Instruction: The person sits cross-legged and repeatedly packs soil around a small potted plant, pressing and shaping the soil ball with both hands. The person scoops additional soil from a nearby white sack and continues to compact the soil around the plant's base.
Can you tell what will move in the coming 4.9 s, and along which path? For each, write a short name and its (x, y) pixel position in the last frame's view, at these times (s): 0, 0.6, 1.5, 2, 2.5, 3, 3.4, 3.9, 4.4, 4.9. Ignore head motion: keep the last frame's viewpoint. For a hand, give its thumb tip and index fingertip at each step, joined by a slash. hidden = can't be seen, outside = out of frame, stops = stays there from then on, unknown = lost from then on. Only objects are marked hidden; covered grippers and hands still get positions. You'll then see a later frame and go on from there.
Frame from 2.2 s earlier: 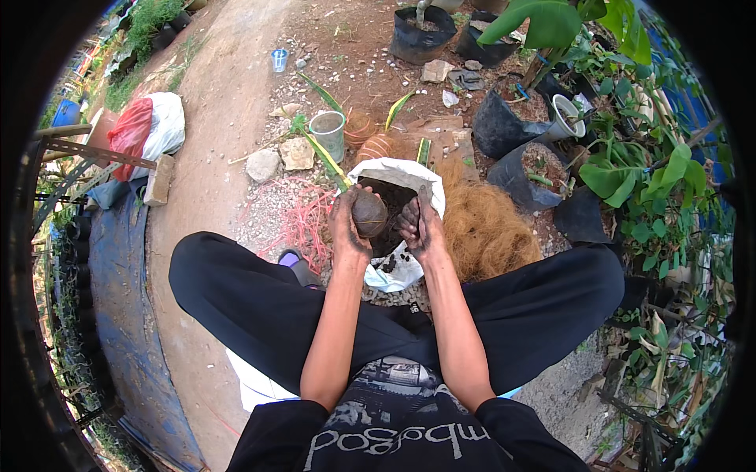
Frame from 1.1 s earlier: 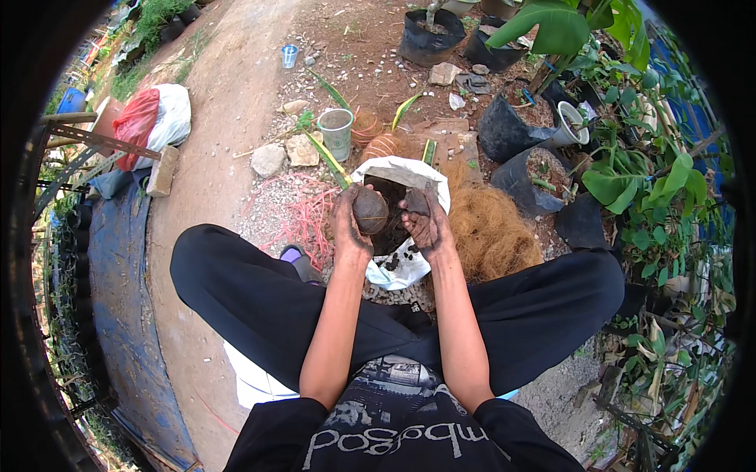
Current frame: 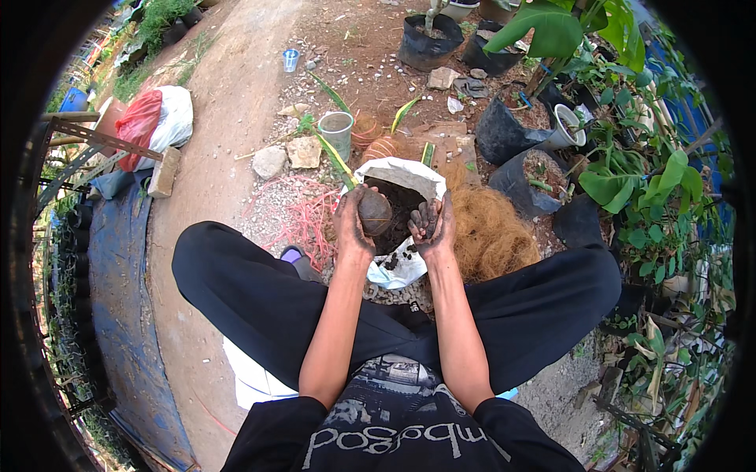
snake plant with soil ball: (374, 211) (373, 211) (386, 206) (391, 201) (400, 200) (401, 200) (395, 199) (390, 202) (387, 204) (387, 211)
clump of dark soil: (424, 219) (424, 211) (400, 209) hidden hidden hidden hidden hidden hidden hidden
left hand: (356, 189)/(361, 187) (355, 190)/(360, 188) (369, 189)/(383, 186) (394, 195)/(386, 181) (399, 199)/(391, 178) (396, 203)/(392, 179) (400, 207)/(388, 178) (395, 201)/(385, 180) (392, 201)/(382, 179) (384, 199)/(383, 180)
right hand: (450, 190)/(436, 218) (445, 186)/(427, 191) (401, 212)/(406, 186) (405, 210)/(401, 186) (409, 211)/(407, 185) (399, 220)/(406, 184) (403, 218)/(408, 182) (407, 219)/(402, 185) (414, 215)/(401, 186) (403, 217)/(397, 190)

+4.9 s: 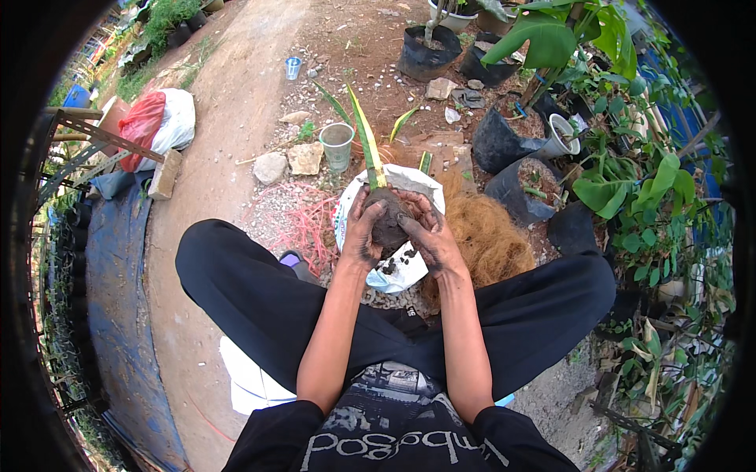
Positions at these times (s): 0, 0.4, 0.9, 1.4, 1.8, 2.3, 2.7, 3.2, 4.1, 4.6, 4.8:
snake plant with soil ball: (386, 215) (388, 216) (389, 219) (392, 223) (396, 227) (393, 224) (390, 224) (400, 227) (410, 239) (403, 237) (403, 238)
left hand: (383, 203)/(382, 185) (382, 202)/(385, 185) (377, 201)/(384, 187) (385, 205)/(389, 193) (387, 205)/(393, 195) (376, 197)/(390, 192) (375, 198)/(394, 191) (391, 203)/(398, 203) (414, 224)/(418, 219) (387, 201)/(375, 190) (397, 200)/(383, 181)
right hand: (402, 220)/(396, 195) (400, 220)/(399, 196) (402, 217)/(401, 200) (403, 215)/(407, 203) (404, 210)/(411, 203) (412, 200)/(406, 197) (425, 196)/(409, 195) (453, 194)/(419, 187) (455, 190)/(418, 198) (439, 196)/(398, 206) (426, 195)/(395, 208)

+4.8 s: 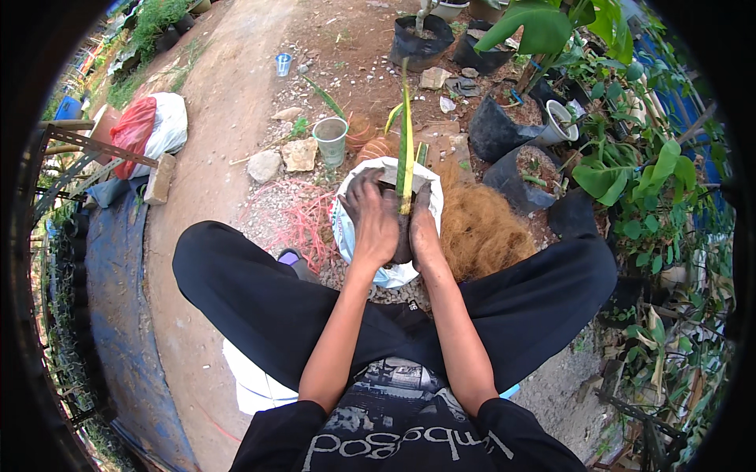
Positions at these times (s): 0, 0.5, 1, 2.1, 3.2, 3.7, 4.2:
snake plant with soil ball: (402, 232) (406, 242) (404, 232) (397, 229) (396, 225) (398, 223) (391, 221)
left hand: (394, 193)/(379, 175) (415, 212)/(419, 204) (401, 205)/(404, 217) (389, 195)/(373, 191) (385, 195)/(394, 201) (385, 193)/(371, 182) (374, 193)/(382, 198)
right hand: (423, 187)/(392, 201) (458, 187)/(422, 191) (444, 188)/(410, 200) (418, 190)/(388, 203) (419, 190)/(392, 187) (408, 199)/(397, 203) (433, 193)/(425, 181)

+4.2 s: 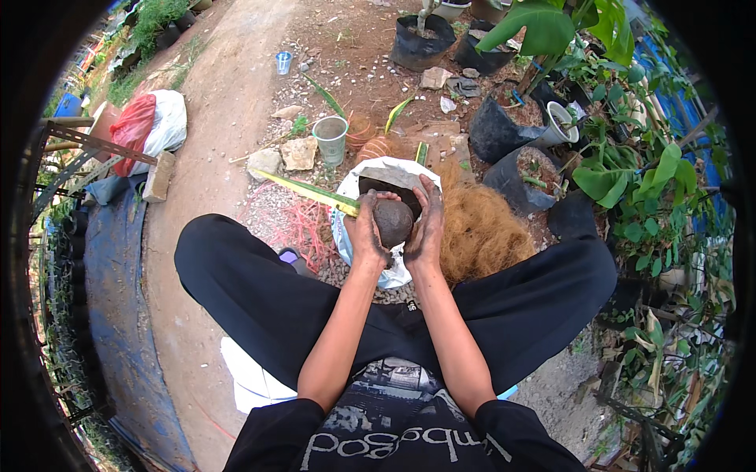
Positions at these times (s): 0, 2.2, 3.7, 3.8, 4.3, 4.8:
snake plant with soil ball: (391, 221) (396, 237) (386, 220) (388, 219) (392, 218) (398, 225)
left hand: (374, 193)/(382, 197) (390, 206)/(396, 200) (371, 196)/(376, 186) (373, 193)/(380, 187) (360, 193)/(389, 188) (379, 195)/(384, 182)
right hand: (434, 194)/(425, 182) (432, 205)/(398, 179) (395, 208)/(389, 198) (397, 207)/(391, 197) (427, 195)/(417, 177) (418, 198)/(400, 194)

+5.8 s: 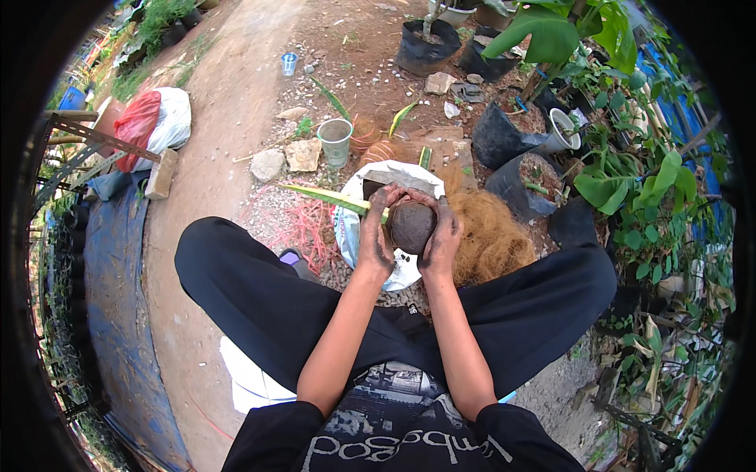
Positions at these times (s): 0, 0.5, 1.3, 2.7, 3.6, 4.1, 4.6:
snake plant with soil ball: (411, 225) (403, 233) (395, 230) (395, 234) (354, 211) (334, 213) (340, 215)
left hand: (386, 196)/(394, 189) (392, 203)/(400, 201) (338, 198)/(362, 185) (383, 200)/(391, 200) (332, 188)/(339, 182) (313, 193)/(320, 186) (318, 196)/(325, 188)
right hand: (438, 201)/(417, 198) (438, 203)/(412, 180) (415, 208)/(396, 206) (421, 200)/(400, 187) (386, 216)/(396, 202) (372, 213)/(376, 188) (368, 210)/(371, 187)

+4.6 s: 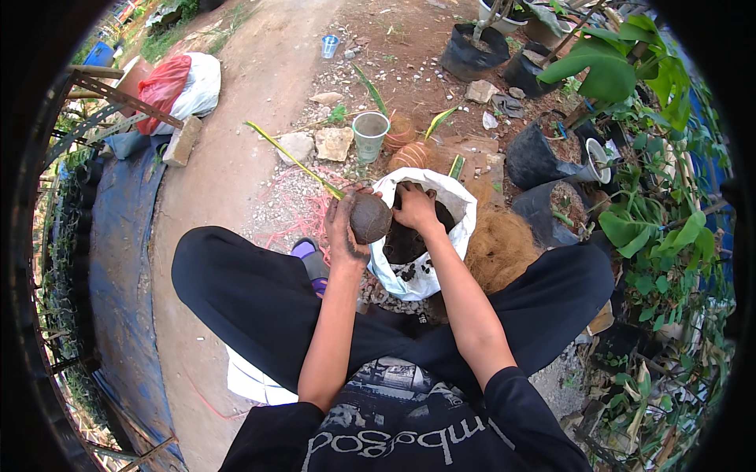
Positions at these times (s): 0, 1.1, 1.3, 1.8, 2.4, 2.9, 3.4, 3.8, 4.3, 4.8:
snake plant with soil ball: (369, 217) (393, 220) (394, 219) (401, 219) (392, 216) stops
left hand: (350, 195)/(357, 186) (373, 192)/(383, 190) (375, 192)/(384, 190) (382, 193)/(390, 192) (372, 191)/(382, 188) (372, 192)/(382, 190) (371, 191)/(381, 191) (373, 192)/(382, 191) (378, 193)/(388, 192) (371, 192)/(382, 190)
right hand: (393, 211)/(399, 187) (447, 222)/(432, 218) (443, 227)/(431, 221) (443, 214)/(435, 229) (456, 214)/(437, 218) (445, 211)/(433, 216) (452, 210)/(436, 228) (448, 213)/(429, 212) (454, 215)/(444, 231) (454, 212)/(431, 209)

